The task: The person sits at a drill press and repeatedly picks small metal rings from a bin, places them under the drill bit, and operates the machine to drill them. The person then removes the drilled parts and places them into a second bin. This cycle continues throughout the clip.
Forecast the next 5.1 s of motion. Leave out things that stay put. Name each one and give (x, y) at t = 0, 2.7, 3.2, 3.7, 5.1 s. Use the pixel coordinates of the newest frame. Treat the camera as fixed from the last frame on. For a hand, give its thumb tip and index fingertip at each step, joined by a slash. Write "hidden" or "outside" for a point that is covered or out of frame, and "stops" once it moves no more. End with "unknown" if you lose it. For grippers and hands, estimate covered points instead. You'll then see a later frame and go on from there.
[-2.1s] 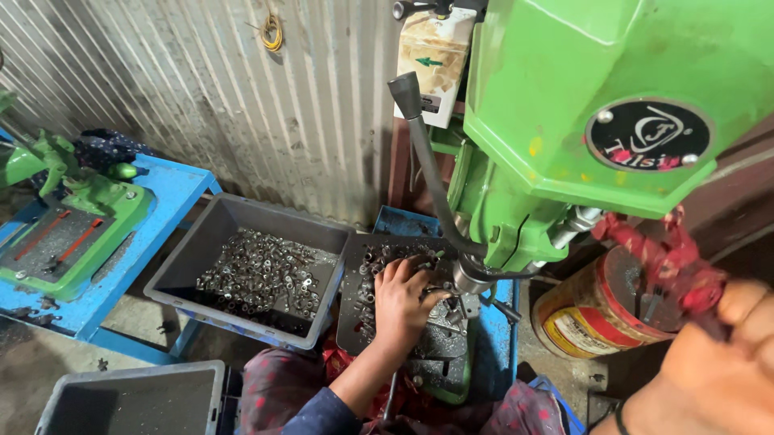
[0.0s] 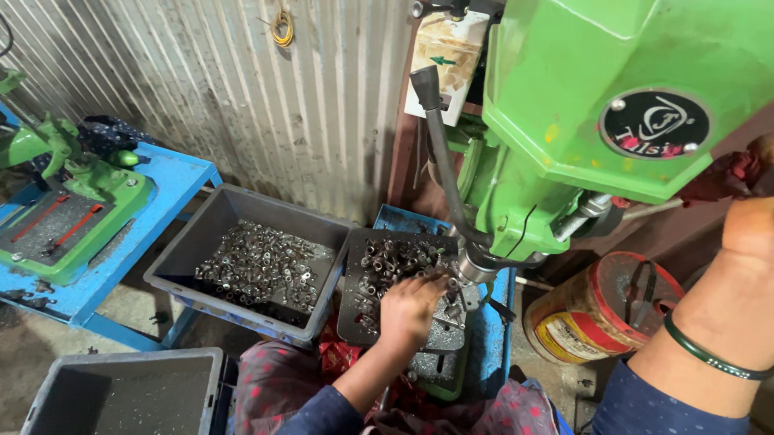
drill press feed handle wrapped in red cloth: (729, 176) hidden hidden hidden (704, 205)
left hand: (441, 293)/(443, 280) (432, 294)/(425, 277) (440, 298)/(431, 280) (444, 295)/(433, 283) (436, 278)/(431, 282)

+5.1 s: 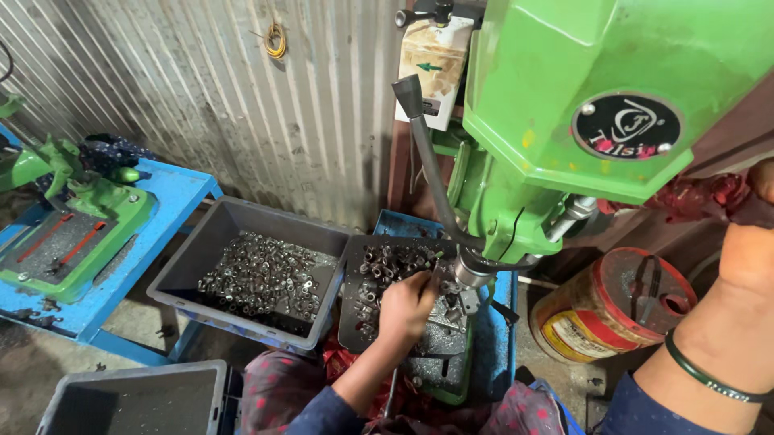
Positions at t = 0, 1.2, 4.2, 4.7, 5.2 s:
drill press feed handle wrapped in red cloth: (704, 198) (684, 239) hidden hidden (678, 214)
left hand: (437, 282)/(433, 286) (454, 317)/(438, 275) (437, 297)/(433, 282) stops
right hand: outside (762, 300)/(763, 320) unknown

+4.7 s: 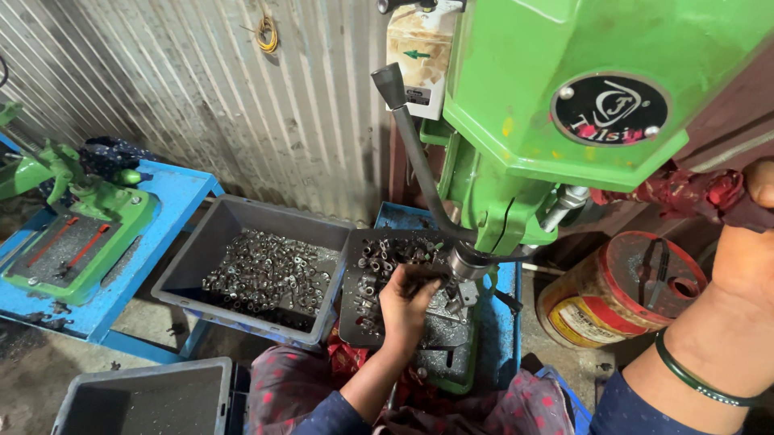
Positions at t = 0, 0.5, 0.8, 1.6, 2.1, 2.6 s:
drill press feed handle wrapped in red cloth: hidden (683, 196) (652, 252) (692, 197) hidden hidden
left hand: (438, 283)/(430, 275) (442, 288)/(432, 283) (437, 286)/(426, 276) (438, 272)/(434, 275) (435, 289)/(429, 275) (459, 310)/(441, 268)

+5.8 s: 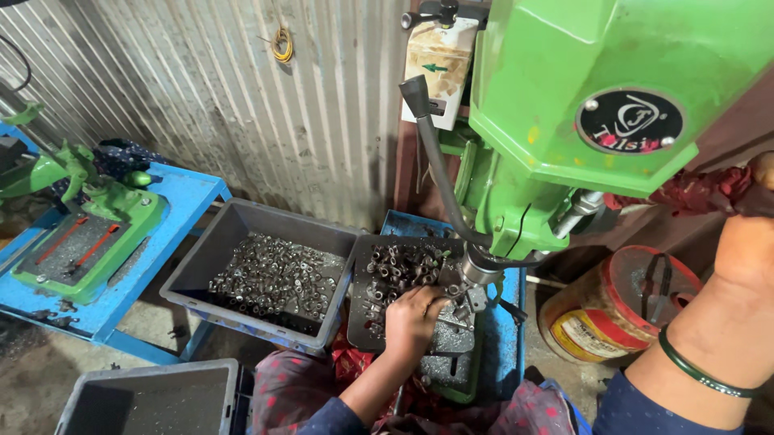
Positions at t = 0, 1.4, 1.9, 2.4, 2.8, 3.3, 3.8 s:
drill press feed handle wrapped in red cloth: hidden hidden hidden (714, 167) (660, 259) (657, 259) (690, 199)
left hand: (447, 299)/(439, 293) (446, 277)/(438, 282) (445, 292)/(440, 282) (449, 292)/(449, 282) (444, 291)/(445, 282) stops

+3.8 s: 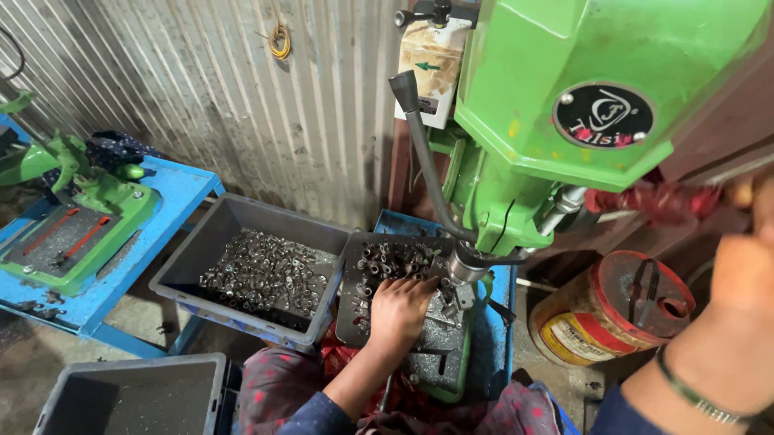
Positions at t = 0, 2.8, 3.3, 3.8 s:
drill press feed handle wrapped in red cloth: (675, 202) (701, 212) (695, 214) (703, 219)
left hand: (432, 291)/(435, 278) (428, 301)/(425, 293) stops
right hand: outside outside outside (767, 260)/outside

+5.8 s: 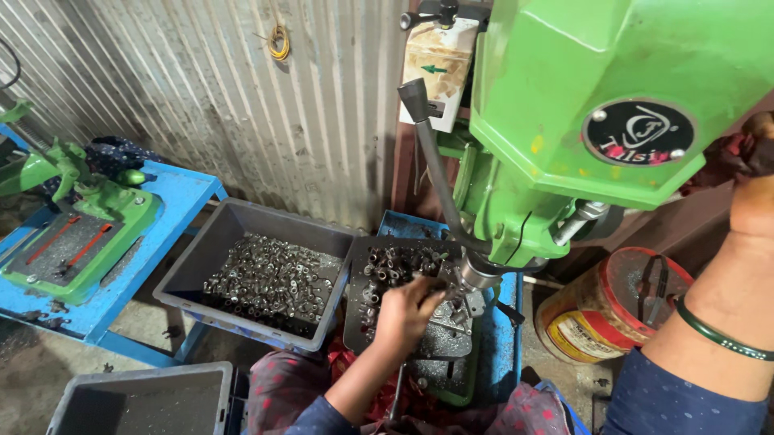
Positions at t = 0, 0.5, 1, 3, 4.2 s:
drill press feed handle wrapped in red cloth: hidden (722, 160) (728, 166) (726, 193) (720, 190)
left hand: (440, 292)/(437, 284) (450, 303)/(445, 294) (447, 295)/(446, 287) (446, 322)/(462, 306) (450, 304)/(440, 287)

